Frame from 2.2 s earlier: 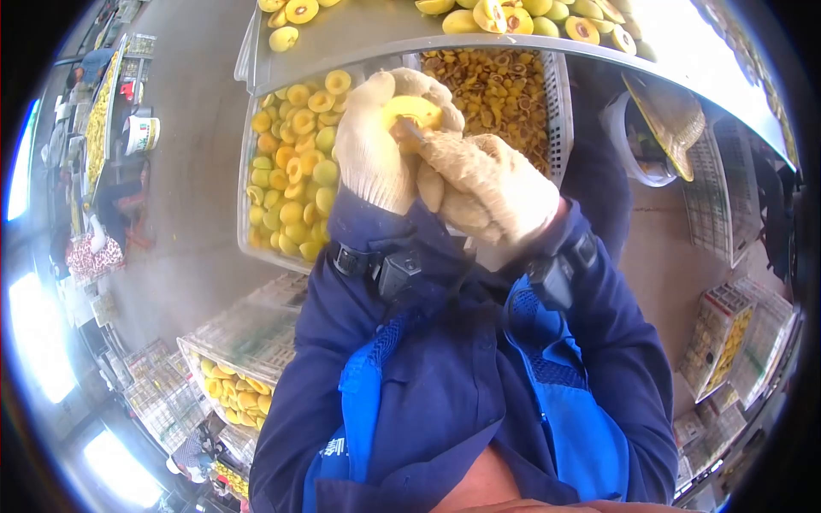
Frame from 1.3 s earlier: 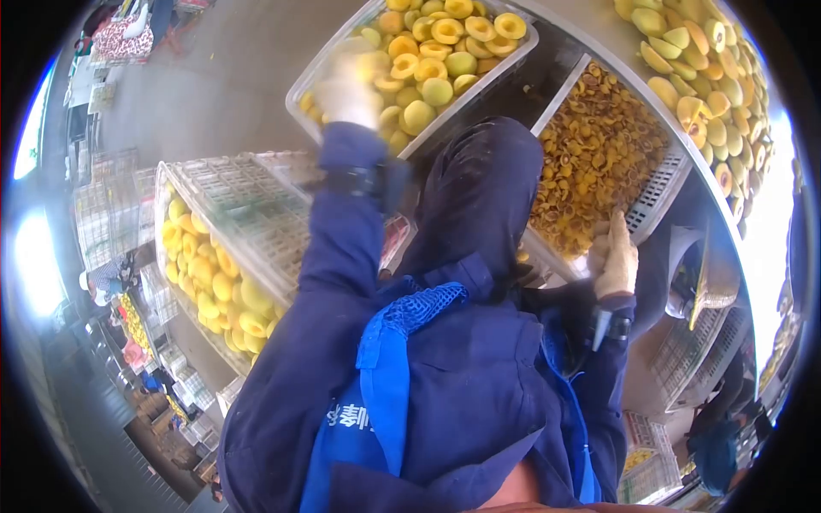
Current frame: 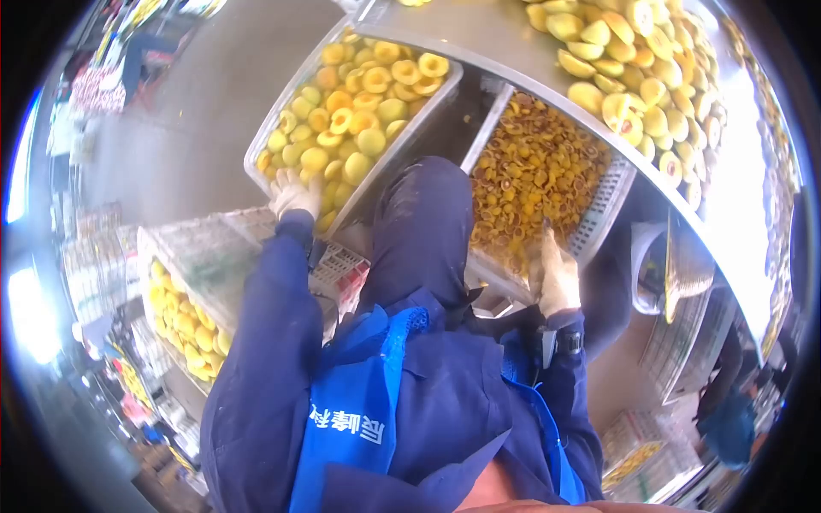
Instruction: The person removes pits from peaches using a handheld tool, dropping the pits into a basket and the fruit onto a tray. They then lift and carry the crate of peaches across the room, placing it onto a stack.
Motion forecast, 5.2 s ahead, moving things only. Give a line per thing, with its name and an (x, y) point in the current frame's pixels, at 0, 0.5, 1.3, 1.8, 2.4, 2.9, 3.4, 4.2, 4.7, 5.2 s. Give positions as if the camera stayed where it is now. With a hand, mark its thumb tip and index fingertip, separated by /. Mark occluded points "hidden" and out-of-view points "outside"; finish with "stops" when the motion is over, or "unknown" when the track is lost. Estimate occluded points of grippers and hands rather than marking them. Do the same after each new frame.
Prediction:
pitting tool with metal loop: (548, 230) (525, 233) (622, 184) (592, 222) (526, 235) (529, 258) (535, 250) (516, 223) (512, 203) (554, 211)
yellow peach half: hidden hidden (590, 111) (540, 211) (531, 230) (548, 245) (520, 182) hidden hidden hidden
left hand: (314, 176)/(287, 169) (313, 138)/(288, 132) (584, 132)/(608, 80) (543, 191)/(560, 183) (524, 188)/(560, 200) (569, 219)/(566, 239) (519, 141)/(548, 168) (337, 50)/(330, 39) (340, 96)/(317, 86) (282, 89)/(263, 86)
right hand: (550, 233)/(533, 257) (527, 232)/(512, 257) (613, 204)/(587, 217) (575, 248)/(555, 240) (514, 278)/(502, 252) (548, 258)/(515, 271) (561, 251)/(529, 272) (517, 220)/(503, 247) (510, 199)/(507, 230) (552, 214)/(548, 244)

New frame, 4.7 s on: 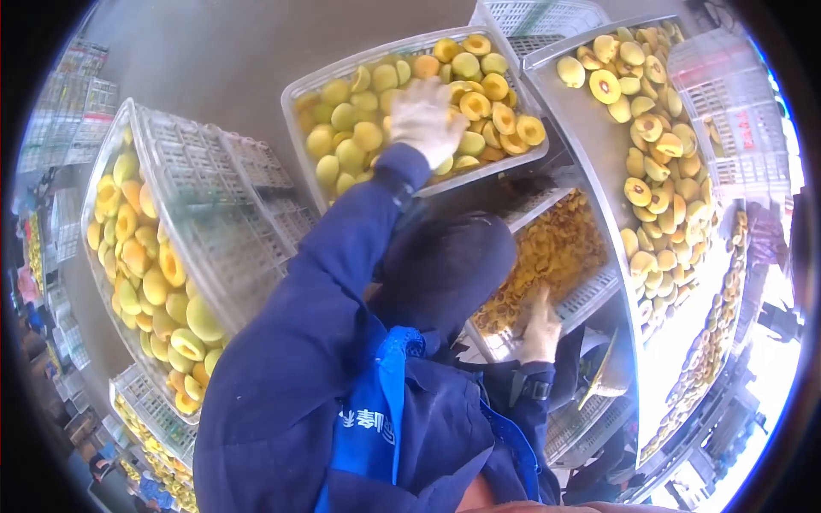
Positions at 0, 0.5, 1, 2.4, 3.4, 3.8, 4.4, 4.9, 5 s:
pitting tool with metal loop: (544, 291) (573, 314) (553, 300) (551, 320) (623, 324) (598, 330) (597, 330) (592, 355) (586, 352)
yellow peach half: (638, 192) (638, 192) (638, 192) (638, 192) (623, 312) (607, 332) (606, 330) (606, 346) (608, 353)
left hand: (458, 108)/(438, 79) (390, 49)/(369, 30) (404, 84)/(385, 75) (504, 117)/(499, 99) (647, 298)/(650, 292) (638, 303)/(629, 322) (636, 311)/(623, 315) (646, 334)/(614, 342) (645, 345)/(612, 347)
right hand: (549, 290)/(525, 308) (574, 317)/(555, 334) (554, 302)/(535, 319) (554, 324)/(530, 336) (605, 351)/(603, 331) (569, 357)/(586, 329) (588, 350)/(567, 336) (598, 362)/(559, 376) (592, 357)/(561, 367)

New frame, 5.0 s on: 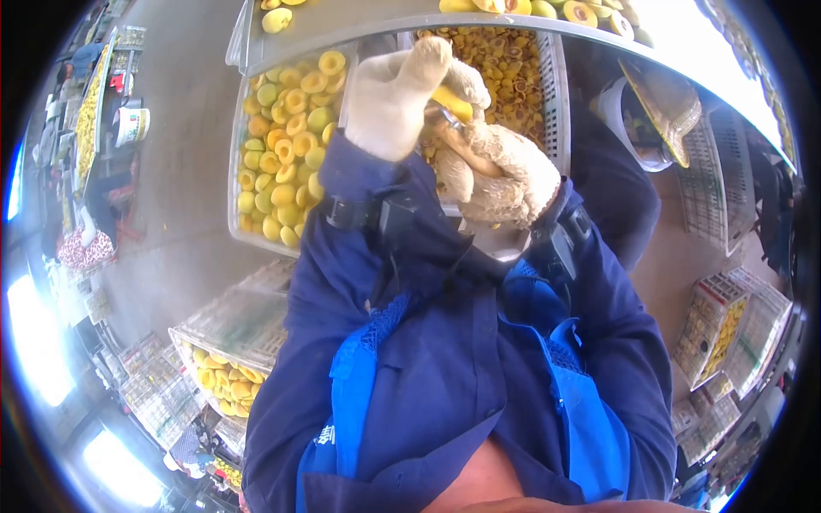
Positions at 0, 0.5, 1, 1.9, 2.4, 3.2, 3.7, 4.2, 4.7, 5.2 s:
pitting tool with metal loop: (455, 131) (495, 125) (493, 160) (488, 71) (447, 92) (467, 116) (452, 109) (443, 111) (432, 111) (428, 109)
yellow peach half: (449, 104) (411, 88) hidden hidden hidden hidden hidden hidden hidden hidden
yellow-green peach half: hidden hidden hidden (398, 10) (419, 96) (444, 102) (445, 106) (436, 104) (426, 104) (423, 103)
left hand: (429, 47)/(465, 91) (355, 58)/(409, 51) (228, 188)/(224, 188) outside (430, 85)/(418, 56) (405, 81)/(451, 66) (432, 80)/(454, 72) (415, 78)/(443, 75) (407, 82)/(433, 78) (412, 88)/(425, 80)
right hand: (473, 124)/(455, 173) (497, 131)/(492, 155) (488, 155)/(497, 190) (494, 95)/(485, 110) (455, 140)/(445, 111) (470, 140)/(469, 156) (454, 133)/(445, 145) (446, 132)/(434, 145) (438, 132)/(424, 139) (434, 133)/(425, 142)

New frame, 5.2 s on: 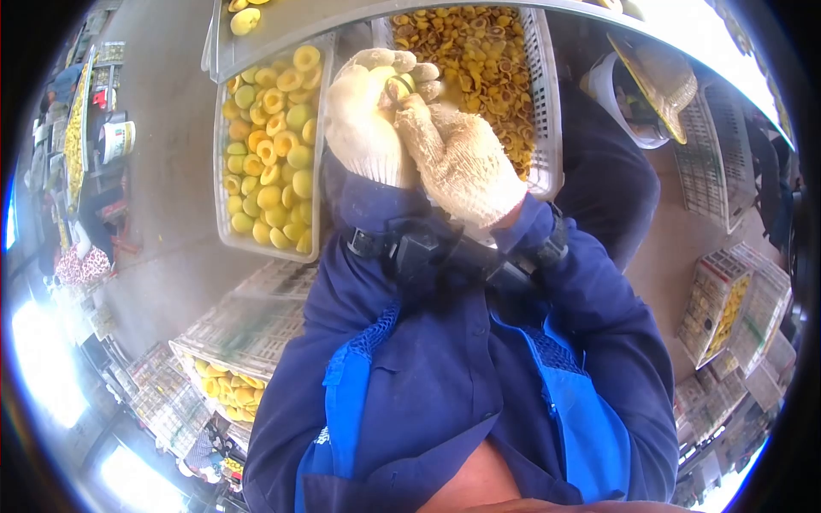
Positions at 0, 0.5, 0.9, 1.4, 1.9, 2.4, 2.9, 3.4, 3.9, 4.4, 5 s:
pitting tool with metal loop: (399, 94) (433, 107) (459, 136) (417, 115) (500, 100) (473, 127) (497, 96) outside outside outside outside
yellow-green peach half: (393, 87) (425, 97) (402, 79) (403, 96) hidden hidden hidden hidden hidden hidden hidden
left hand: (379, 72)/(392, 62) (419, 60)/(450, 81) (370, 48)/(412, 45) (369, 61)/(416, 58) (433, 54)/(434, 50) (310, 101)/(322, 87) (261, 155)/(245, 152) (287, 52)/(276, 44) (308, 53)/(304, 49) (257, 130)/(240, 130) (243, 190)/(223, 198)
right hand: (406, 119)/(400, 129) (441, 127)/(438, 154) (474, 111)/(446, 140) (423, 134)/(436, 142) (494, 111)/(500, 118) (464, 121)/(468, 157) (489, 95)/(500, 123) outside outside outside outside

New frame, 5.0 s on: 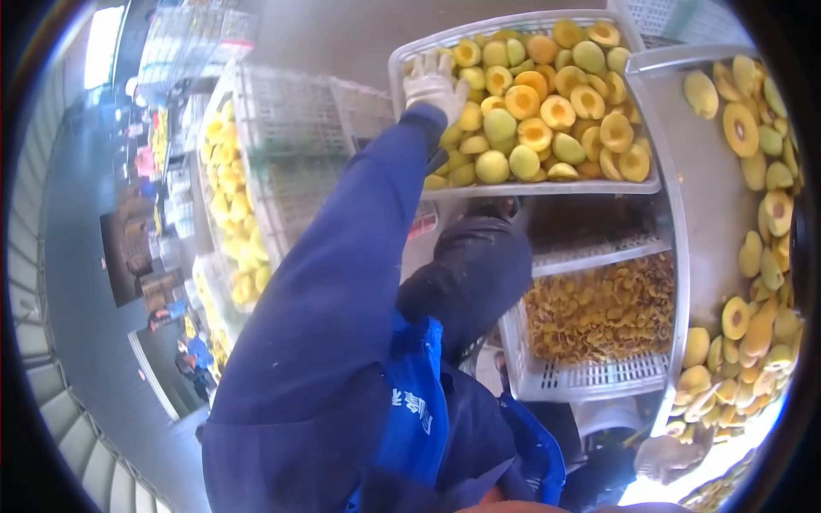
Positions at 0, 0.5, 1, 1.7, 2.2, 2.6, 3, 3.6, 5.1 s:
left hand: (464, 78)/(445, 50) (317, 231)/(316, 206) (206, 167)/(211, 159) (218, 132)/(224, 128) (181, 174)/(191, 170) (214, 234)/(226, 229) (242, 201)/(254, 210) (207, 267)/(220, 269) (221, 282)/(226, 291)
right hand: (709, 425)/(718, 417) (598, 429)/(586, 423) (558, 416)/(544, 414) (481, 56)/(535, 148) (536, 193)/(538, 239) (325, 139)/(352, 173) (277, 134)/(316, 162) (302, 149)/(336, 181) (307, 156)/(346, 186)

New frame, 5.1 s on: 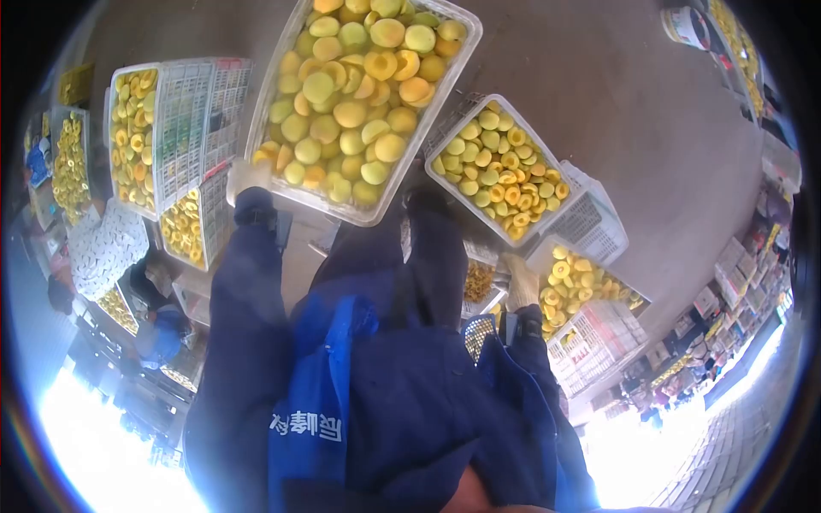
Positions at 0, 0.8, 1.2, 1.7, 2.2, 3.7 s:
left hand: (265, 158)/(249, 160) (463, 139)/(457, 128) (468, 132)/(463, 124) (481, 104)/(474, 97) (542, 129)/(539, 121) (531, 160)/(530, 156)
right hand: (508, 256)/(501, 258) (526, 256)/(524, 258) (501, 246)/(501, 247) (487, 224)/(485, 228) (504, 222)/(495, 217) (548, 181)/(550, 180)

